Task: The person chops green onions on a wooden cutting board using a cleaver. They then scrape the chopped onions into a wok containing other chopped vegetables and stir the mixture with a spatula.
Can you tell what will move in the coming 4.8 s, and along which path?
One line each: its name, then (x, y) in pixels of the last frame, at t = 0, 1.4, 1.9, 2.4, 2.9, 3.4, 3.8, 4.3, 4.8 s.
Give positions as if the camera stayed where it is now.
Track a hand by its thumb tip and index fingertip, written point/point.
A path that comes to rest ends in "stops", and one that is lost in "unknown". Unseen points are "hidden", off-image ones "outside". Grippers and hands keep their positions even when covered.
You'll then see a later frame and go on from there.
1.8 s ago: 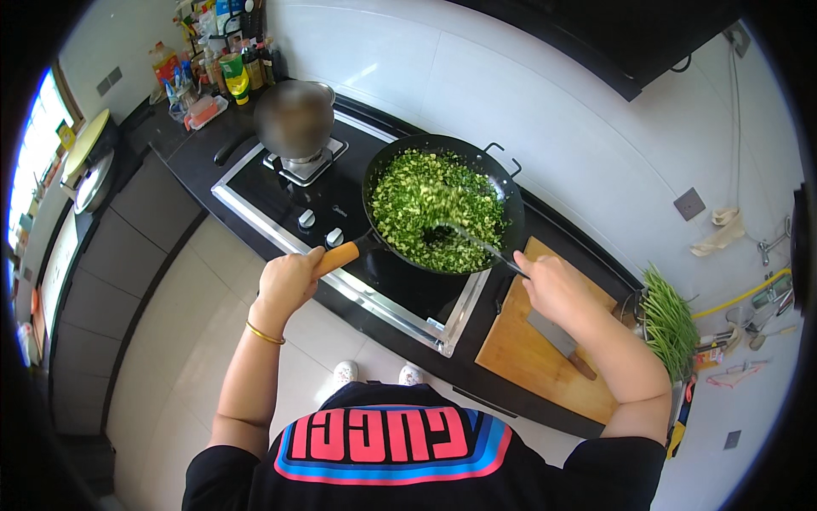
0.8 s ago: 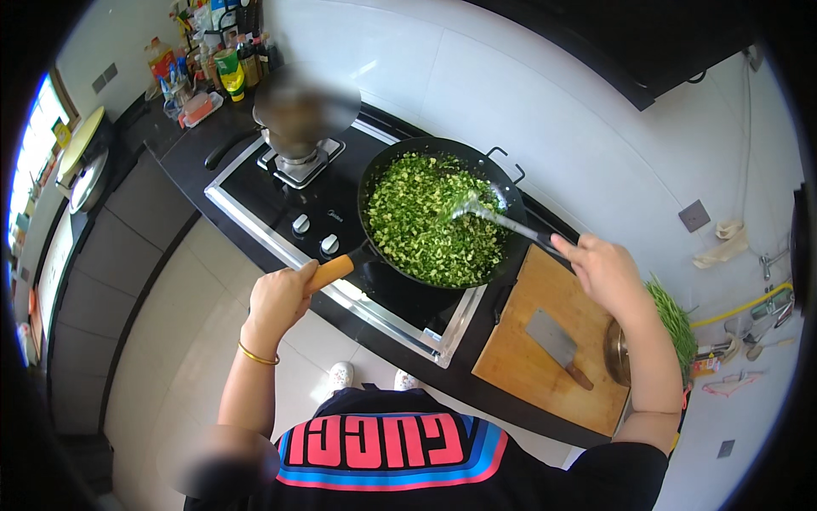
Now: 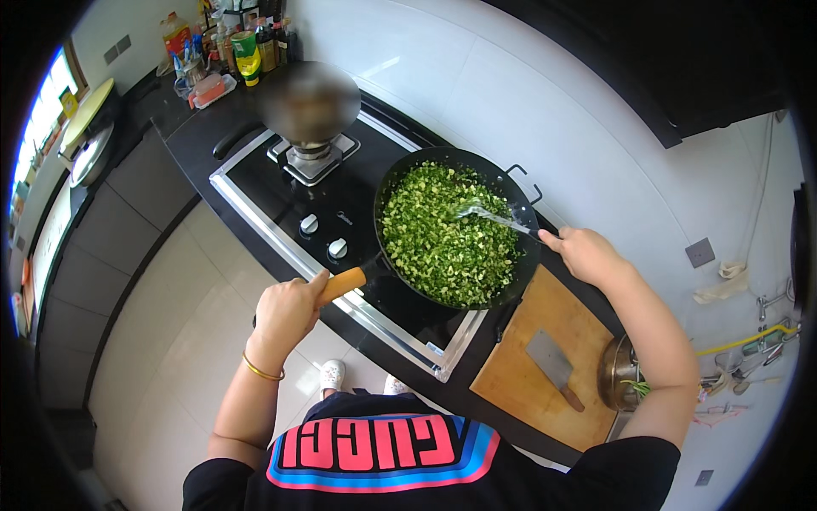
metal spatula with black handle: (508, 222) (487, 217) (498, 244) (487, 224) (556, 298) (531, 276) (547, 253) (501, 269) (503, 314)
right hand: (565, 249)/(542, 233) (527, 249)/(523, 243) (539, 274)/(535, 267) (522, 258)/(514, 235) (614, 344)/(597, 315) (571, 320)/(568, 291) (561, 269)/(566, 280) (537, 315)/(536, 293) (546, 351)/(537, 325)

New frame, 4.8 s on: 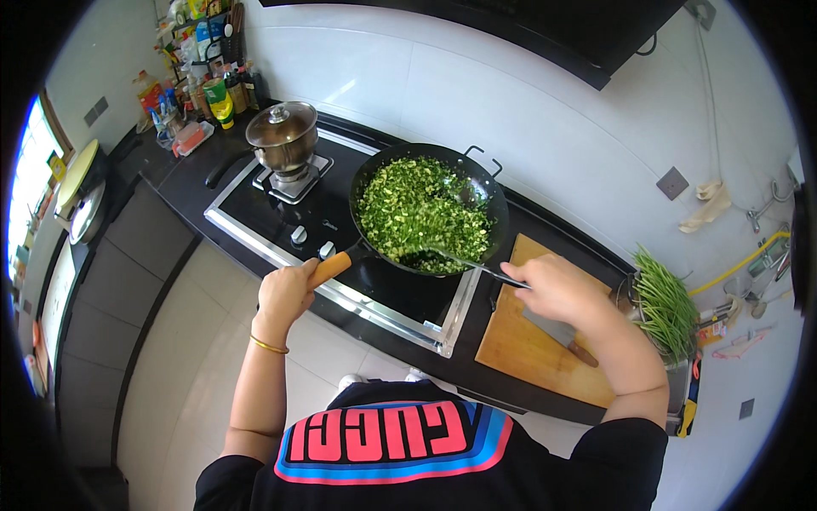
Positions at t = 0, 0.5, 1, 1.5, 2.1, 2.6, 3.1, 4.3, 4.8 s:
metal spatula with black handle: (475, 264) (488, 193) (431, 213) (537, 240) (494, 222) (483, 194) (514, 217) (444, 247) (478, 182)
right hand: (524, 290)/(510, 269) (523, 224)/(517, 199) (487, 238)/(461, 219) (599, 264)/(576, 243) (545, 245)/(537, 225) (502, 204)/(509, 215) (539, 223)/(545, 231) (500, 275)/(485, 258) (521, 205)/(514, 186)

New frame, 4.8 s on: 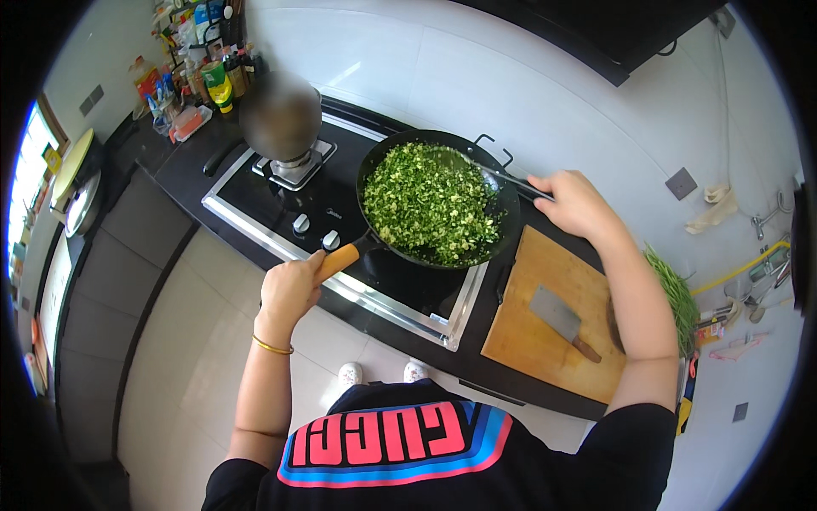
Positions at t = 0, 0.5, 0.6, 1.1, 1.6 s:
metal spatula with black handle: (498, 175) (440, 184) (442, 198) (534, 232) (525, 248)
right hand: (541, 202)/(534, 182) (493, 209)/(475, 192) (506, 225)/(478, 204) (605, 269)/(583, 249) (582, 277)/(568, 255)

